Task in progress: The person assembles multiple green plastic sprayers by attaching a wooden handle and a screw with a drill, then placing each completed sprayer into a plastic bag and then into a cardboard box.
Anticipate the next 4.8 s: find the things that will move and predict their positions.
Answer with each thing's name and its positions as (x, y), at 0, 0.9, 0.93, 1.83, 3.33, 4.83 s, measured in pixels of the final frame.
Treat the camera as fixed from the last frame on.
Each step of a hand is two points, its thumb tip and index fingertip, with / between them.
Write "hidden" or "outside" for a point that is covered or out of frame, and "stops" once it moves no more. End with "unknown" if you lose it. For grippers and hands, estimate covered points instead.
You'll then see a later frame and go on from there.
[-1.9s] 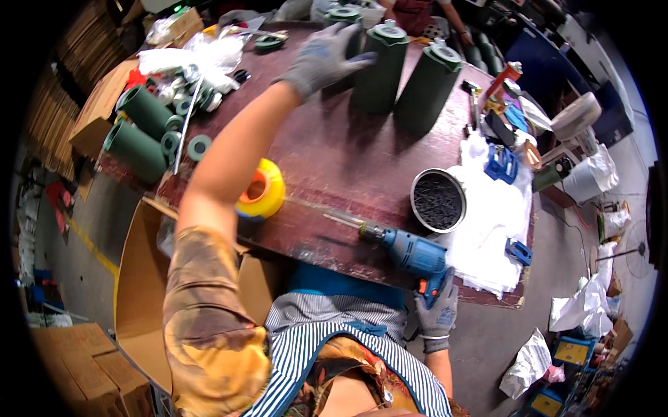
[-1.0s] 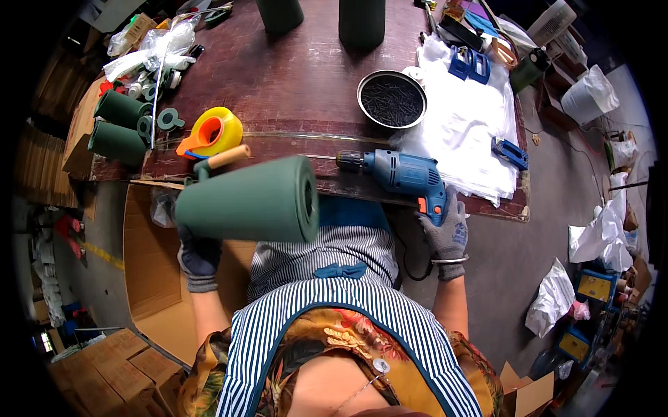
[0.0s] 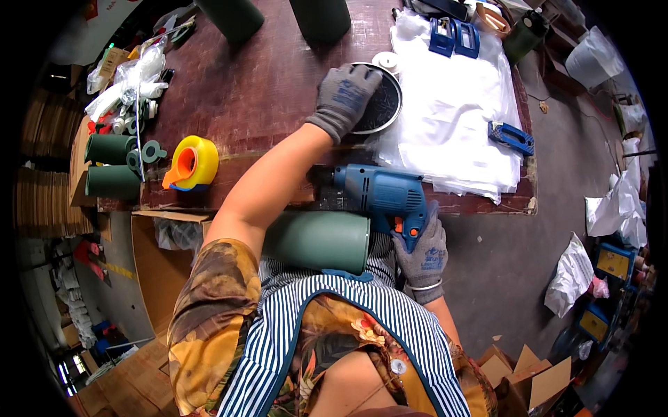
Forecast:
green plastic jug with wooden handle: (313, 240) (313, 240) (313, 240) (305, 244) (305, 244) (298, 241)
blue electric drill: (384, 192) hidden hidden (421, 199) (398, 188) (388, 185)
small black screw: hidden (281, 159) (282, 160) (316, 159) hidden hidden
left hand: (364, 84)/(376, 72) (276, 165)/(281, 153) (276, 164)/(280, 153) (281, 205)/(281, 182) (286, 214)/(290, 189) (285, 213)/(290, 189)

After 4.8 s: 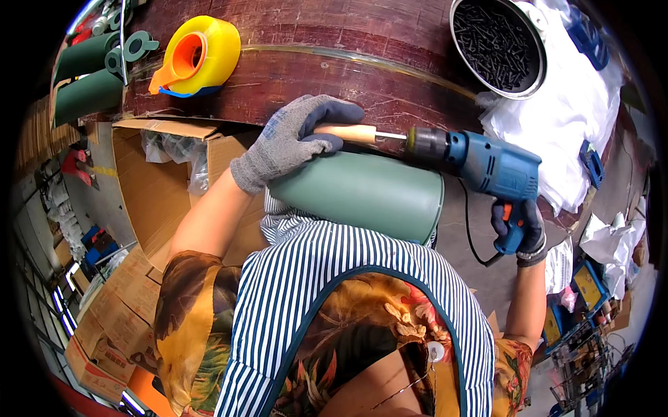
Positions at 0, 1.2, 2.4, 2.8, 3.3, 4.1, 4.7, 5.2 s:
green plastic jug with wooden handle: (357, 194) (407, 209) (407, 209) (407, 209) (407, 209) (137, 306) (202, 189) hidden
blue electric drill: (497, 169) (499, 209) stops
clear plastic bag: hidden (576, 119) (475, 47) (350, 116) (317, 151) (143, 244) (214, 171) hidden
left hand: (341, 146)/(352, 112) (525, 218)/(547, 199) (432, 31)/(443, 23) (276, 150)/(251, 129) (298, 220)/(304, 199) (130, 288)/(111, 271) (235, 181)/(238, 165) unknown
right hand: (530, 201)/(501, 189) (589, 118)/(580, 110) (524, 174)/(526, 145) (445, 183)/(453, 170) (406, 212)/(403, 201) (380, 214)/(369, 194) (371, 219)/(361, 195) (473, 199)/(503, 177)

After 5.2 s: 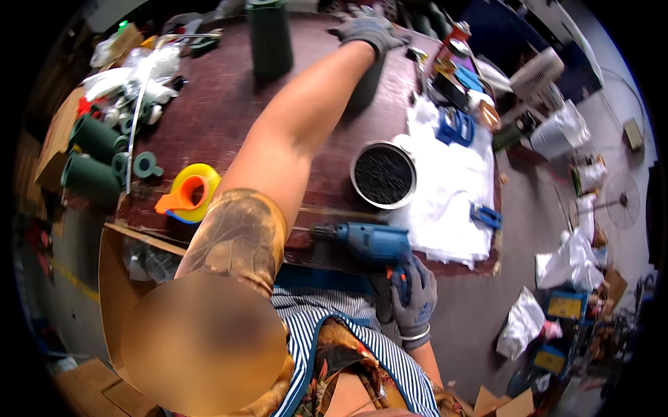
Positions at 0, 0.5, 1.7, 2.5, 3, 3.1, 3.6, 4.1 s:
green plastic jug with wooden handle: (365, 75) (288, 276) (319, 293) (319, 293) (319, 293) (319, 293) (319, 293) (313, 296)
blue electric drill: (376, 243) (375, 238) (377, 246) (395, 259) (397, 258) (397, 259) (397, 260) (423, 270)
small black screw: hidden hidden hidden (298, 215) (299, 214) (301, 216) (304, 217) (333, 229)
left hand: (396, 33)/(379, 2) (195, 224)/(218, 209) (371, 172)/(384, 162) (299, 211)/(306, 210) (295, 212)/(304, 208) (294, 211)/(303, 206) (295, 217)/(307, 207) (299, 259)/(304, 237)
right hand: (393, 279)/(408, 257) (387, 285)/(417, 247) (385, 289)/(418, 258) (402, 303)/(433, 273) (401, 304)/(433, 274) (401, 304)/(433, 274) (420, 288)/(413, 279) (453, 291)/(434, 292)

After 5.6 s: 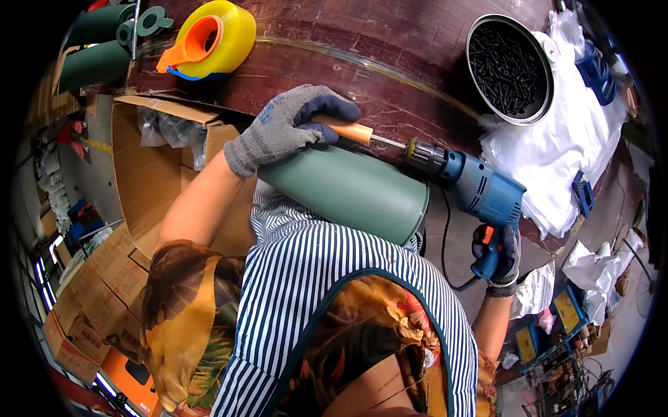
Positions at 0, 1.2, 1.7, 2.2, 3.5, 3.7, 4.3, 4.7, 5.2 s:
green plastic jug with wooden handle: (347, 191) (345, 190) (343, 191) (373, 176) (366, 181) (366, 181) (300, 167) (287, 180) (268, 199)
blue electric drill: (485, 190) (486, 190) (497, 209) (460, 129) stops
clear plastic bag: hidden hidden hidden hidden (384, 141) (298, 117) (255, 120) (277, 176) (268, 200)
left hand: (331, 140)/(348, 110) (328, 139)/(345, 113) (325, 149)/(338, 113) (417, 221)/(430, 218) (311, 175)/(315, 158) (289, 202)/(291, 186) (279, 165)/(274, 142) (254, 213)/(258, 192) (233, 171)/(243, 135)
right hand: (511, 228)/(492, 214) (511, 226)/(486, 210) (512, 241)/(488, 226) (526, 173)/(541, 169) (446, 200)/(448, 189) (428, 207)/(431, 191) (314, 110)/(319, 76) (376, 225)/(365, 206) (359, 235)/(360, 212)

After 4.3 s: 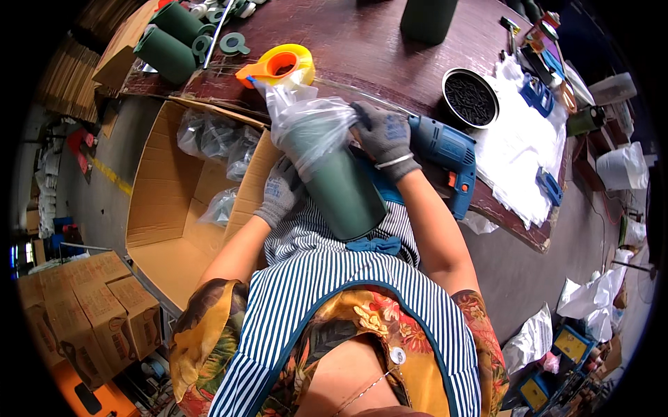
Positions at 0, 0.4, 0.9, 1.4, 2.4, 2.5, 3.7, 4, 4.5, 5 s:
green plastic jug with wooden handle: (332, 172) (321, 180) (302, 194) (248, 222) (208, 190) (205, 184) hidden hidden hidden hidden
green plastic jug with wooden handle: (428, 19) (428, 19) (428, 19) (428, 19) (428, 19) (428, 19) (375, 192) (381, 189) stops
blue electric drill: (444, 145) (444, 145) (444, 145) (444, 145) (444, 145) (444, 145) (464, 172) (459, 174) stops
clear plastic bag: (308, 127) (313, 176) (302, 194) (247, 222) (208, 190) (205, 184) hidden hidden hidden hidden
left hand: (305, 184)/(304, 165) (286, 207)/(292, 190) (290, 150)/(299, 133) (210, 227)/(214, 192) (231, 181)/(230, 178) (231, 179)/(231, 172) (326, 183)/(316, 135) (333, 145)/(344, 100) (462, 87)/(468, 84) (417, 72)/(430, 68)
right hand: (350, 127)/(356, 105) (387, 232)/(380, 212) (374, 241)/(375, 219) (339, 222)/(330, 194) (356, 182)/(351, 186) (365, 184)/(359, 186) (456, 217)/(497, 201) (450, 219)/(494, 205) (447, 222)/(490, 206) (456, 225)/(487, 208)

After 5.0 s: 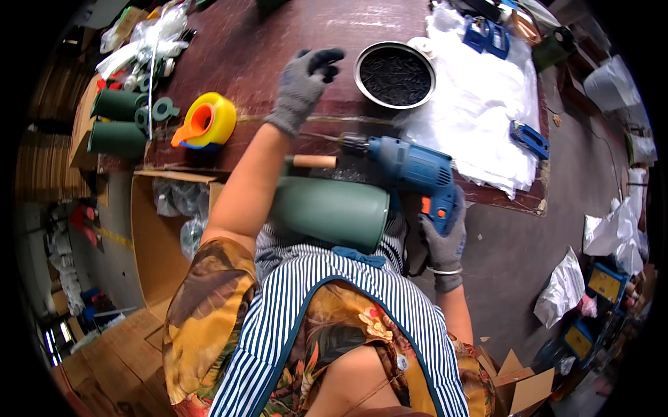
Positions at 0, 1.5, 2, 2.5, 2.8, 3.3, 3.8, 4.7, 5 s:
green plastic jug with wooden handle: (326, 212) (312, 213) (313, 210) (311, 211) (312, 210) (312, 210) (312, 211) (295, 209) (320, 198)
blue electric drill: (415, 167) (447, 195) (447, 191) (430, 176) (425, 173) (425, 174) (425, 174) (442, 185) (382, 140)
small black screw: hidden (339, 159) (336, 177) hidden hidden hidden hidden hidden hidden
left hand: (327, 71)/(341, 59) (290, 173)/(296, 151) (289, 178)/(303, 155) (289, 176)/(300, 153) (290, 176)/(300, 153) (289, 176)/(299, 154) (289, 175)/(299, 154) (268, 187)/(275, 164) (367, 220)/(371, 215)
right hand: (423, 219)/(457, 190) (485, 219)/(457, 222) (490, 211)/(463, 219) (475, 197)/(449, 206) (469, 192)/(441, 207) (469, 189)/(440, 204) (467, 195)/(444, 212) (473, 221)/(449, 218) (428, 158)/(453, 148)

